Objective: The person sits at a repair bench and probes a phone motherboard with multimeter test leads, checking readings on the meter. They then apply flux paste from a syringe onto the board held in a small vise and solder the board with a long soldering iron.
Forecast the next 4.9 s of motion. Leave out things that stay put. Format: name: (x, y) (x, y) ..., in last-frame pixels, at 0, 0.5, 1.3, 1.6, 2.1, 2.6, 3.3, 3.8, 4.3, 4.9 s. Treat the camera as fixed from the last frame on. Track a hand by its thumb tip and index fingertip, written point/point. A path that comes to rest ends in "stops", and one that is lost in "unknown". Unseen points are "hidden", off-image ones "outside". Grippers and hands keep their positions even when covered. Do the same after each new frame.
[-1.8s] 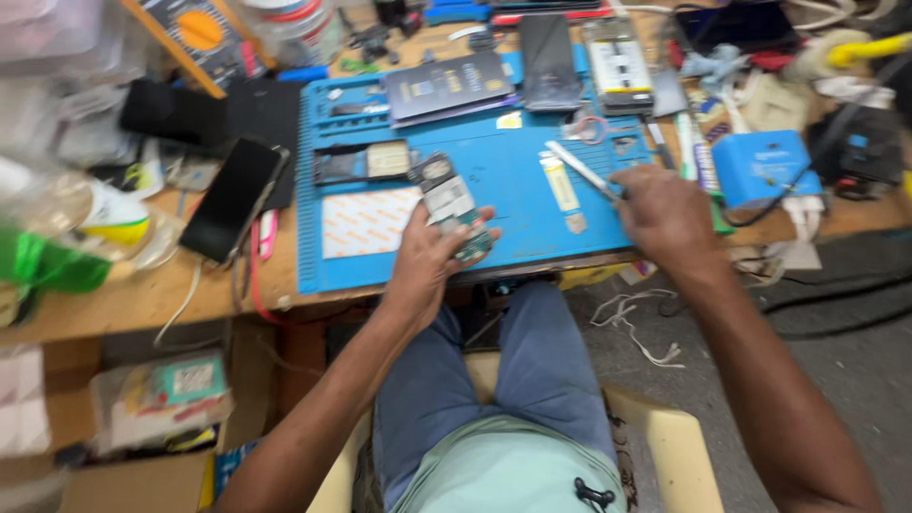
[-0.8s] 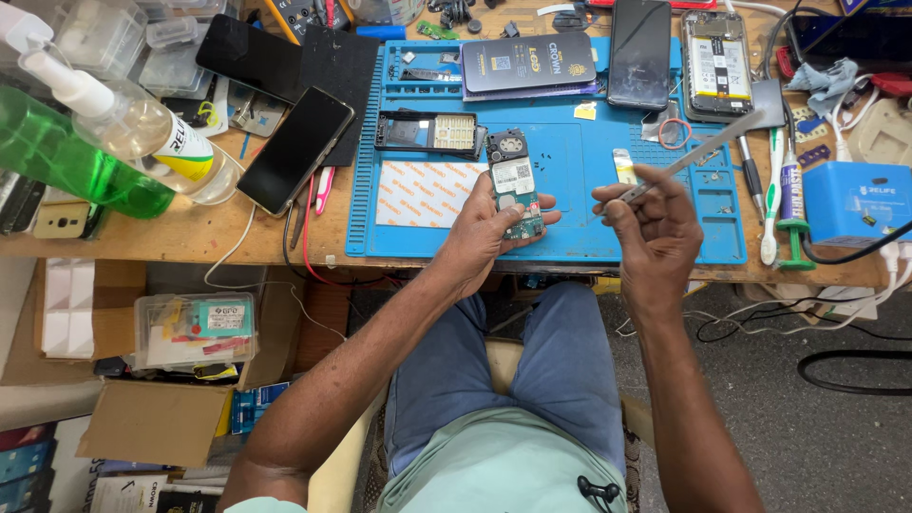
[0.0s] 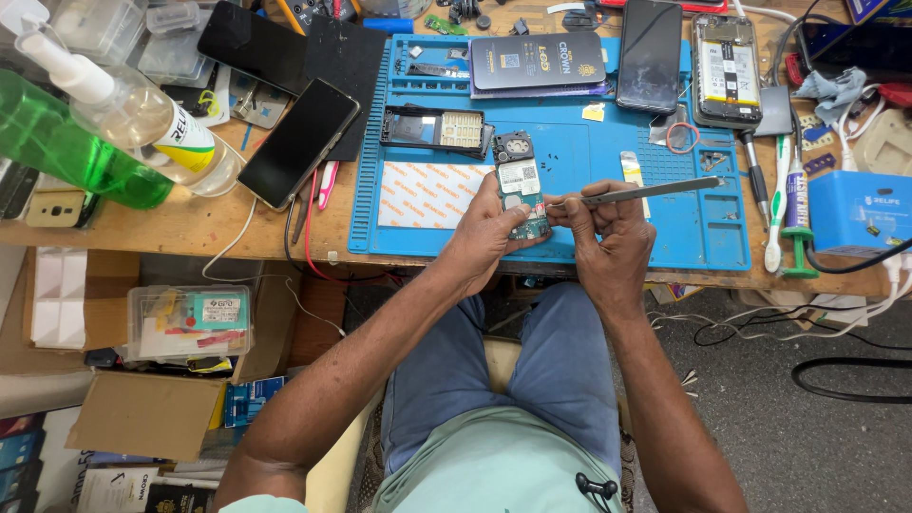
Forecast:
metal tweezers: (638, 192) (635, 191) (622, 251) (603, 273) (604, 274) (603, 273) (604, 274) (604, 274) (604, 276) (648, 282)
right hand: (570, 199)/(584, 187) (566, 199)/(578, 189) (563, 225)/(580, 219) (553, 238)/(570, 236) (553, 238)/(570, 236) (553, 239)/(569, 237) (553, 238)/(569, 236) (554, 237)/(569, 236) (553, 239)/(568, 237) (584, 230)/(593, 228)

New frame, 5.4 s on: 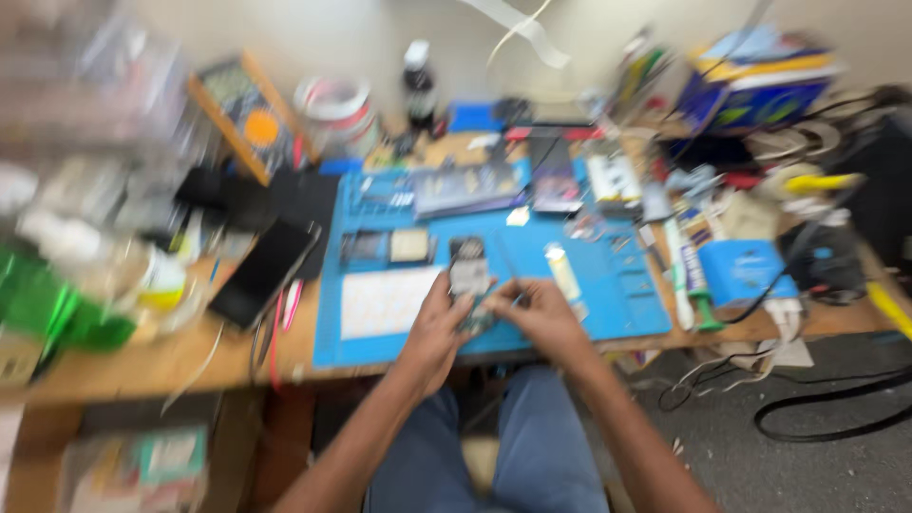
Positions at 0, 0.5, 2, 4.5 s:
green phone motherboard: (470, 282) (467, 281) (478, 316) (482, 326)
metal tweezers: (512, 271) (499, 268) (558, 277) (589, 256)
left hand: (472, 295)/(473, 266) (471, 293)/(473, 267) (486, 332)/(456, 260) (227, 367)/(224, 346)
right hand: (487, 302)/(489, 304) (483, 300)/(484, 305) (560, 293)/(558, 277) (597, 270)/(597, 259)

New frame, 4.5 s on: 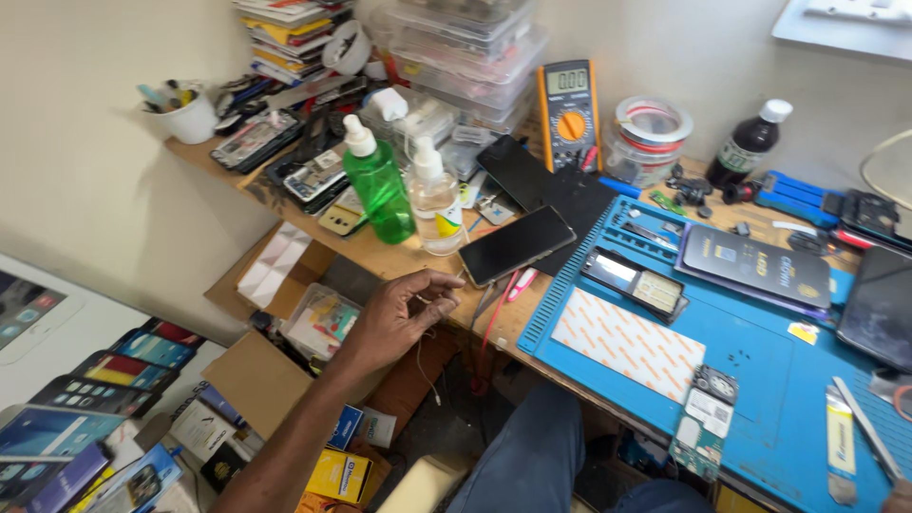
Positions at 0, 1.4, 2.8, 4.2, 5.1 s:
metal tweezers: (868, 429) (847, 451) (858, 466) (851, 397) (871, 438)
red multimeter test lead: (506, 294) (506, 294) (506, 294) (506, 294) (478, 286)
left hand: (455, 305)/(460, 288) (502, 329)/(500, 303) (567, 342)/(570, 315) (469, 325)/(458, 316) (457, 303)/(447, 299)
right hand: (871, 454)/(880, 440) (840, 510)/(866, 492) outside (861, 464)/(868, 453) (887, 486)/(887, 472)

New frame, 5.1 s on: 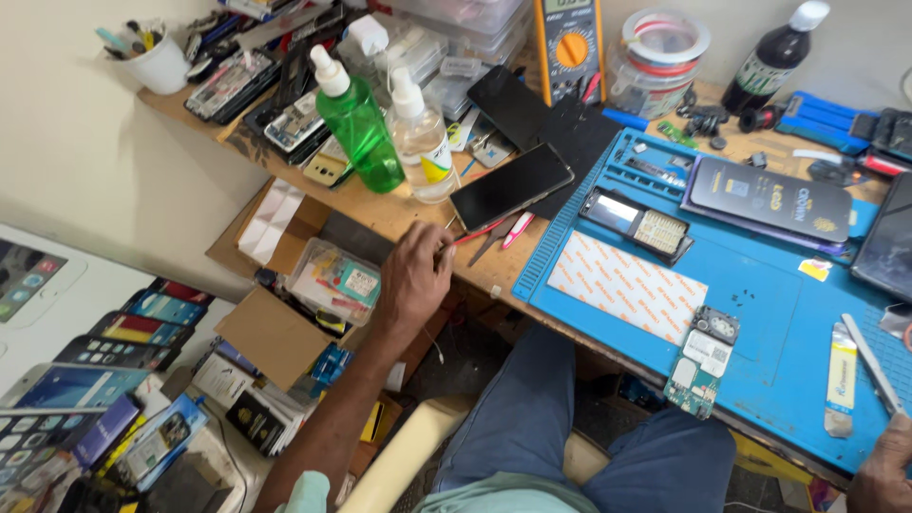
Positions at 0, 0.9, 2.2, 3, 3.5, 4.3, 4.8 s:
metal tweezers: (874, 369) (871, 376) (900, 389) stops
rusty flat metal file: (494, 235) (493, 259) (689, 364) (674, 357) (664, 353) (660, 367) (684, 376)
left hand: (455, 250)/(445, 247) (461, 320)/(444, 299) (595, 322)/(607, 302) (587, 327)/(598, 300) (647, 407)/(670, 402) (650, 415)/(669, 411) (614, 357)/(621, 321)
right hand: (884, 413)/(885, 400) (887, 435)/(904, 424) (780, 445)/(788, 383) (759, 437)/(759, 389) (759, 427)/(764, 389) (745, 446)/(748, 396) outside

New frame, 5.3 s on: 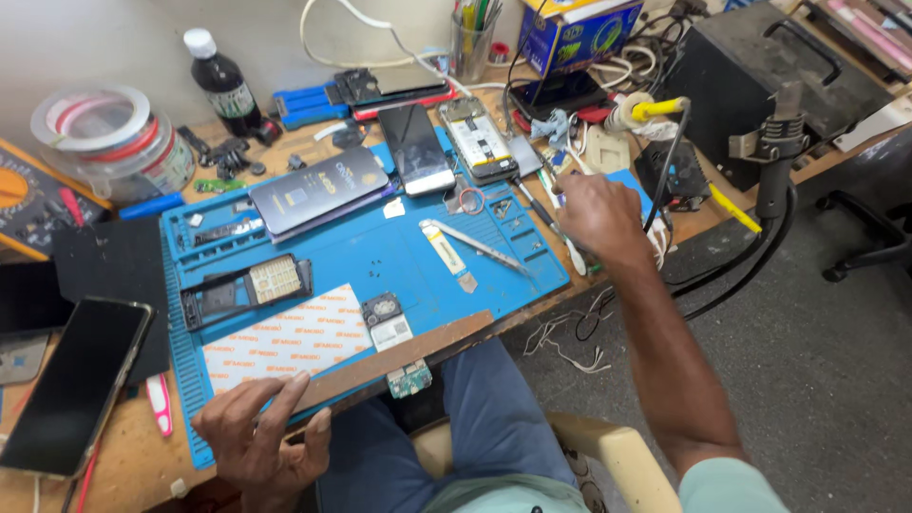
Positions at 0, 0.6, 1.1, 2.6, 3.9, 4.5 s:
flux paste syringe with green plunger: (553, 192) (578, 178) (461, 448) (464, 340) (465, 335) (470, 330)
left hand: (327, 407)/(301, 383) (329, 397)/(307, 381) (510, 499)/(517, 480) (434, 439)/(422, 407) stops
right hand: (568, 206)/(561, 190) (584, 199)/(583, 170) (495, 460)/(468, 430) (468, 351)/(512, 287) (465, 343)/(508, 289) (468, 337)/(514, 285)

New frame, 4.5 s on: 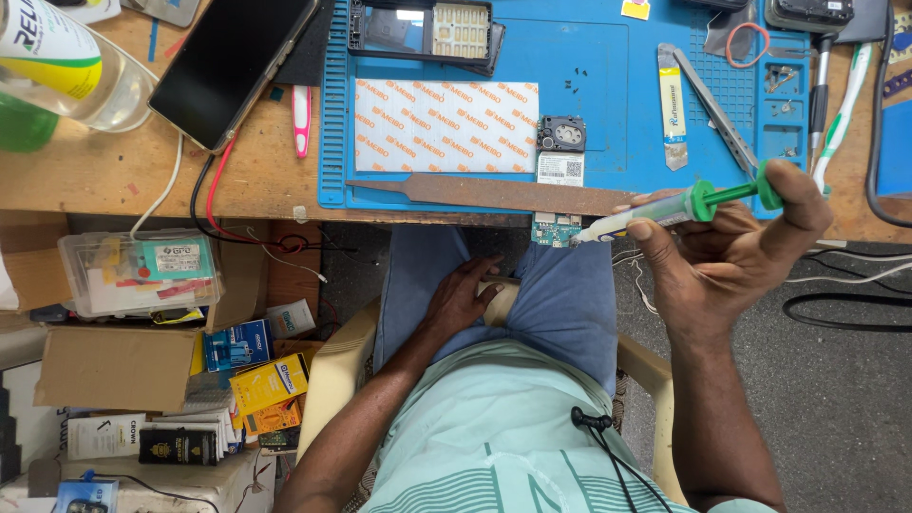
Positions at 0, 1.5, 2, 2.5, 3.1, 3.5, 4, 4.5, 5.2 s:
flux paste syringe with green plunger: (668, 211) (625, 200) (628, 194) (634, 194) (668, 112) stops
left hand: (501, 290)/(501, 256) (500, 288)/(501, 254) (500, 287)/(502, 254) (501, 287)/(503, 253) (491, 284)/(494, 254) (506, 310)/(522, 277) outside outside (669, 78)/outside
right hand: (637, 218)/(761, 184) (596, 229)/(681, 155) (596, 222)/(679, 147) (603, 221)/(691, 149) (665, 130)/(708, 33) (681, 205)/(713, 150) (909, 330)/outside outside outside

